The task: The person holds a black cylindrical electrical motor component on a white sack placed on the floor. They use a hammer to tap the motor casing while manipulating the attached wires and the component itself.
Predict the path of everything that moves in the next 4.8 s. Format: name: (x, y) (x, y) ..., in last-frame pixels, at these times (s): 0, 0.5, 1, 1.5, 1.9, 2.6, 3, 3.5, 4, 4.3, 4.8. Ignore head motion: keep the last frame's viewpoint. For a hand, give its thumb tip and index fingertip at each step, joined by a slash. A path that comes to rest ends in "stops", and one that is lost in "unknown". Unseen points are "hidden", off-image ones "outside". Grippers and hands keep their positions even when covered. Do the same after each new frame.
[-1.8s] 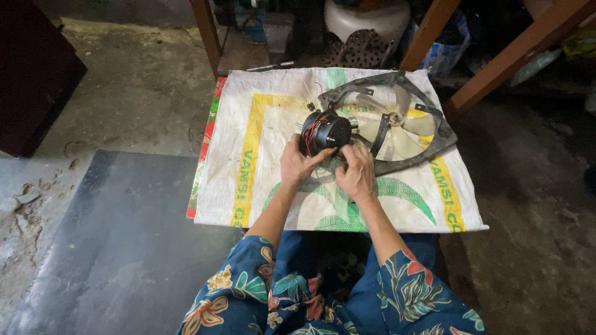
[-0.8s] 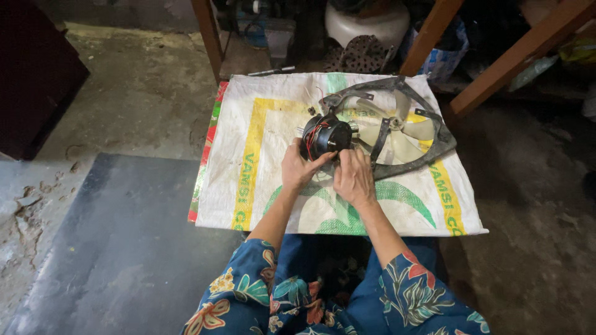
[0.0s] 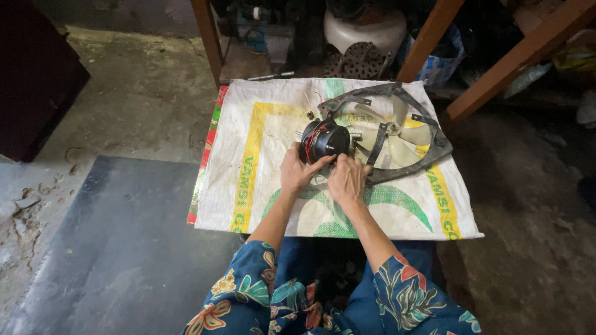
left hand: (332, 160)/(303, 152) (331, 159)/(303, 153) (331, 160)/(303, 154) (331, 159)/(303, 153) (331, 159)/(303, 146) (330, 158)/(302, 136) stops
right hand: (338, 167)/(339, 165) (338, 167)/(340, 161) (341, 167)/(343, 164) (339, 165)/(340, 160) (339, 150)/(344, 149) (329, 147)/(334, 148) (331, 144)/(334, 154) (331, 152)/(335, 150) (331, 141)/(335, 152) (331, 148)/(336, 151) (329, 142)/(335, 149)

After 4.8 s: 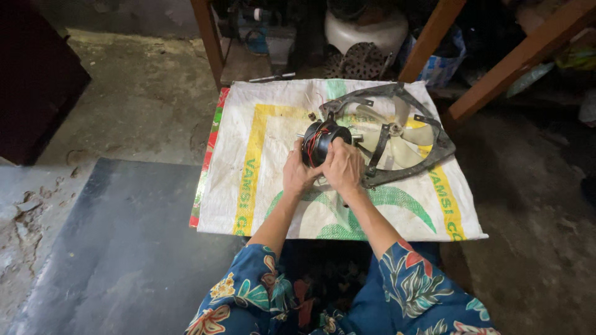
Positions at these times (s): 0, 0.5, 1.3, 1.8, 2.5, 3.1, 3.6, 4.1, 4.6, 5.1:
black cylindrical motor with red wires: (327, 141) (325, 145) (324, 145) (324, 145) (325, 144) (331, 143) (319, 141) (310, 137) (315, 140) (316, 142)
hammer with wooden handle: (358, 139) (358, 139) (358, 139) (358, 139) (368, 160) (377, 159) (373, 155) (366, 157) (361, 154) (383, 151)
left hand: (330, 163)/(303, 139) (330, 163)/(302, 144) (331, 165)/(302, 150) (328, 163)/(301, 149) (331, 163)/(302, 141) (338, 158)/(317, 142) (318, 153)/(316, 139) (309, 149)/(305, 135) (315, 154)/(305, 134) (314, 155)/(303, 133)
right hand: (330, 144)/(335, 151) (357, 142)/(356, 153) (351, 147)/(354, 143) (359, 143)/(364, 148) (350, 174)/(367, 169) (351, 179)/(366, 172) (347, 190)/(360, 176) (343, 190)/(356, 178) (339, 184)/(353, 173) (352, 182)/(367, 173)

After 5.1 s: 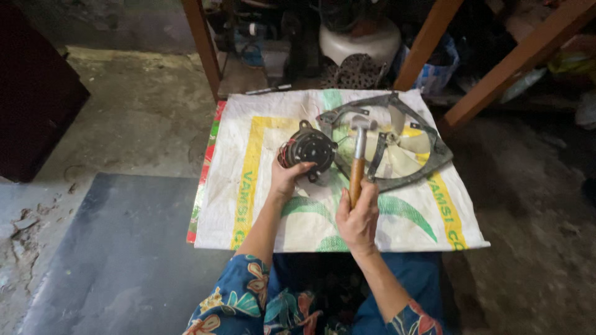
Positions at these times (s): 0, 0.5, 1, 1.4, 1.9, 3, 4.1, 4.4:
black cylindrical motor with red wires: (308, 152) (303, 147) (304, 147) (305, 149) (310, 151) (314, 152) (327, 166) (331, 167)
hammer with wooden handle: (358, 163) (336, 188) (348, 189) (347, 186) (318, 179) (366, 175) (370, 176) (371, 175)
left hand: (307, 165)/(296, 143) (302, 160)/(299, 147) (303, 160)/(300, 148) (308, 164)/(299, 145) (310, 166)/(298, 146) (320, 170)/(301, 147) (312, 178)/(330, 160) (300, 179)/(287, 150)
right hand: (344, 191)/(359, 182) (329, 216)/(343, 203) (336, 217)/(352, 207) (335, 214)/(350, 201) (320, 207)/(329, 192) (348, 199)/(362, 187) (351, 196)/(365, 180) (351, 196)/(365, 180)

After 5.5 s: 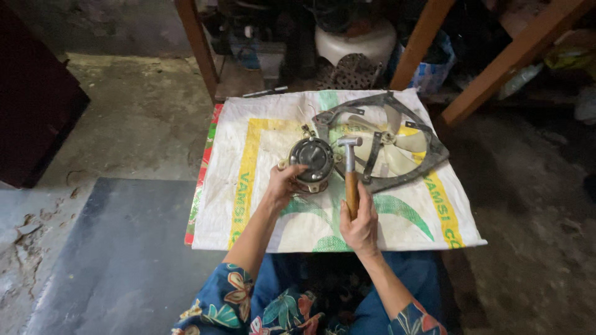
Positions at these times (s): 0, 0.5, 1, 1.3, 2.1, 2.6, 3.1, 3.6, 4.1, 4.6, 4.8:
black cylindrical motor with red wires: (311, 163) (309, 166) (310, 165) (309, 165) (309, 166) (304, 161) (304, 162) (303, 162) (299, 156) stops
hammer with wooden handle: (351, 176) (337, 174) (347, 166) (352, 165) (342, 170) (347, 183) (344, 195) (337, 199) (319, 203) (328, 202) (319, 199)
left hand: (301, 169)/(305, 166) (303, 175)/(293, 161) (302, 174)/(292, 159) (301, 174)/(291, 159) (302, 173)/(291, 160) (294, 168)/(287, 162) stops
right hand: (343, 202)/(361, 181) (334, 204)/(348, 180) (341, 199)/(357, 177) (345, 194)/(361, 174) (339, 200)/(352, 178) (344, 215)/(357, 193) (341, 227)/(355, 206) (336, 229)/(349, 206) (323, 232)/(331, 210) (328, 233)/(340, 214) (322, 229)/(330, 206)

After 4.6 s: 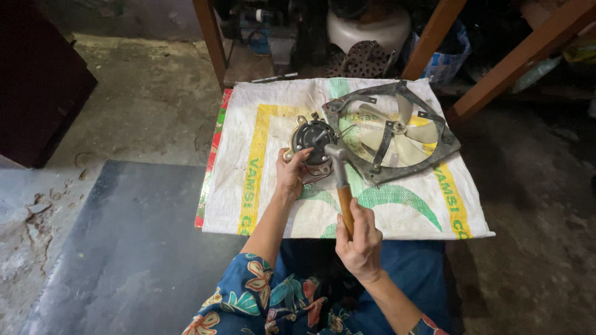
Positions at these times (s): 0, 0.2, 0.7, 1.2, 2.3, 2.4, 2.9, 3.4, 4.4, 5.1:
black cylindrical motor with red wires: (314, 145) (315, 141) (316, 149) (316, 151) (319, 153) stops
hammer with wooden handle: (344, 189) (334, 186) (325, 163) (337, 160) (359, 139) stops
left hand: (305, 152)/(295, 150) (305, 153)/(295, 149) (309, 154)/(298, 149) (308, 156)/(299, 150) (313, 162)/(301, 150) stops
right hand: (342, 220)/(355, 202) (335, 216)/(344, 194) (328, 194)/(336, 169) (333, 184)/(346, 164) (331, 157)/(332, 140) (329, 151)/(327, 141) (324, 159)/(335, 136) (318, 161)/(329, 140) (321, 146)/(326, 143) (324, 148)/(328, 146)

